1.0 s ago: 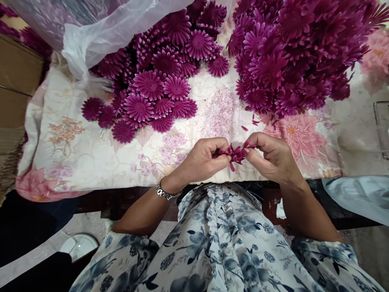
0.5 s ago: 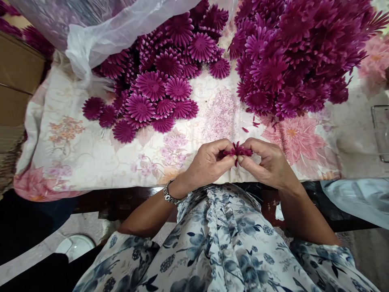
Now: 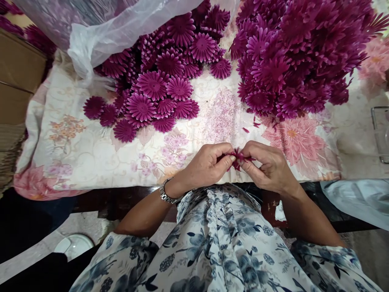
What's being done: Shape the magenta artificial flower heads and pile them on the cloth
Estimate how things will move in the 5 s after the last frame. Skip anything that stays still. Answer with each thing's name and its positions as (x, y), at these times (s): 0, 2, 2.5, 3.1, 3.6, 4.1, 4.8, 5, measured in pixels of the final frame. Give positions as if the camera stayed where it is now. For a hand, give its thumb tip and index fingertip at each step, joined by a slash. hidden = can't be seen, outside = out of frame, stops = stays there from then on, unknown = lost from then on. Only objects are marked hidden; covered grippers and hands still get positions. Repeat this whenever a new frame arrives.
magenta artificial flower head: (237, 157) (233, 142) (234, 147) (239, 152) (234, 148) (236, 152) (231, 154) (230, 153)
left hand: (235, 156)/(230, 166) (236, 143)/(227, 156) (239, 146)/(233, 158) (234, 145)/(231, 160) (240, 151)/(233, 156) (234, 155)/(230, 162) stops

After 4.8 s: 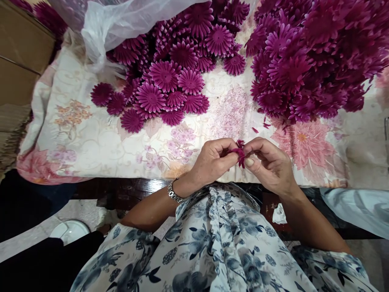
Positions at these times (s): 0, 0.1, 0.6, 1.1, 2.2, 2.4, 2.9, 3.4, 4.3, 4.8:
magenta artificial flower head: (241, 152) (240, 152) (243, 155) (249, 159) (331, 139) (282, 138) (273, 148) (284, 158) (286, 164) (285, 158)
small magenta petal layer: hidden hidden hidden hidden (209, 161) (233, 152) (247, 147) (259, 145) (275, 159) (266, 154)
left hand: (240, 156)/(236, 161) (241, 155)/(236, 161) (242, 160)/(237, 168) (236, 166)/(231, 171) (215, 166)/(209, 176) (238, 158)/(233, 164) (248, 151)/(244, 154) (256, 150)/(261, 150) (277, 160)/(282, 163) (270, 158)/(271, 162)
right hand: (243, 159)/(244, 156) (242, 161)/(244, 156) (243, 161)/(244, 160) (252, 156)/(254, 161) (307, 133)/(295, 136) (286, 140)/(283, 141) (282, 146)/(275, 144) (292, 159)/(288, 158) (289, 166)/(285, 164) (279, 167)/(276, 156)

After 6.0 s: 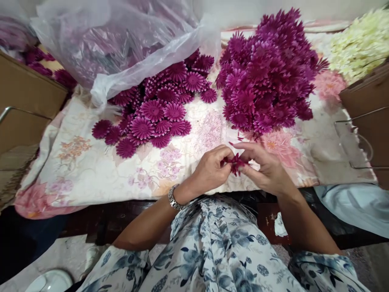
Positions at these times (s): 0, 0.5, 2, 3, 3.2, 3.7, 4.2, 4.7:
magenta artificial flower head: (238, 163) (319, 116) hidden hidden hidden hidden hidden hidden
magenta artificial flower head: hidden hidden hidden (294, 70) (297, 69) (271, 93) (261, 105) (257, 113)
left hand: (226, 164)/(230, 166) (228, 160)/(234, 159) (177, 156)/(184, 157) (196, 148)/(202, 153) (219, 131)/(227, 129) (263, 98)/(264, 95) (248, 107)/(254, 105) (247, 109)/(250, 91)
right hand: (240, 165)/(235, 151) (321, 118)/(317, 118) (240, 145)/(233, 144) (301, 67)/(301, 65) (303, 63)/(301, 72) (283, 94)/(280, 89) (279, 96)/(276, 88) (261, 116)/(260, 120)

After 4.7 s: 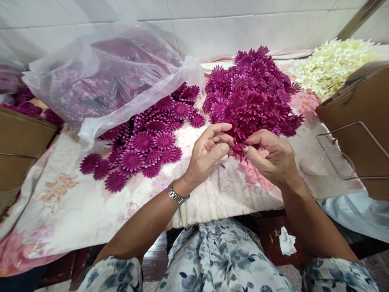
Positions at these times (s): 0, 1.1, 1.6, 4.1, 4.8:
magenta artificial flower head: (241, 146) (234, 161) (235, 163) hidden hidden
left hand: (230, 146)/(232, 127) (238, 163)/(234, 158) (235, 161)/(234, 165) (142, 145)/(134, 145) (185, 198)/(188, 176)
right hand: (246, 147)/(245, 149) (239, 158)/(238, 161) (232, 172)/(234, 159) (219, 127)/(217, 119) (189, 177)/(191, 177)

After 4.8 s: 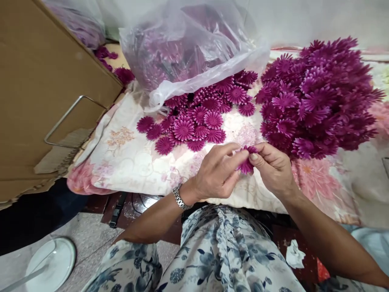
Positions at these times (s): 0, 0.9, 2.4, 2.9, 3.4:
round magenta artificial flower head: (248, 160) hidden (278, 161) (268, 162) (263, 160)
left hand: (241, 173)/(249, 155) (280, 139)/(264, 172) (273, 145)/(297, 151) (266, 146)/(287, 147) (254, 144)/(275, 153)
right hand: (249, 156)/(247, 157) (332, 197)/(328, 193) outside (262, 179)/(263, 158) (263, 188)/(264, 168)

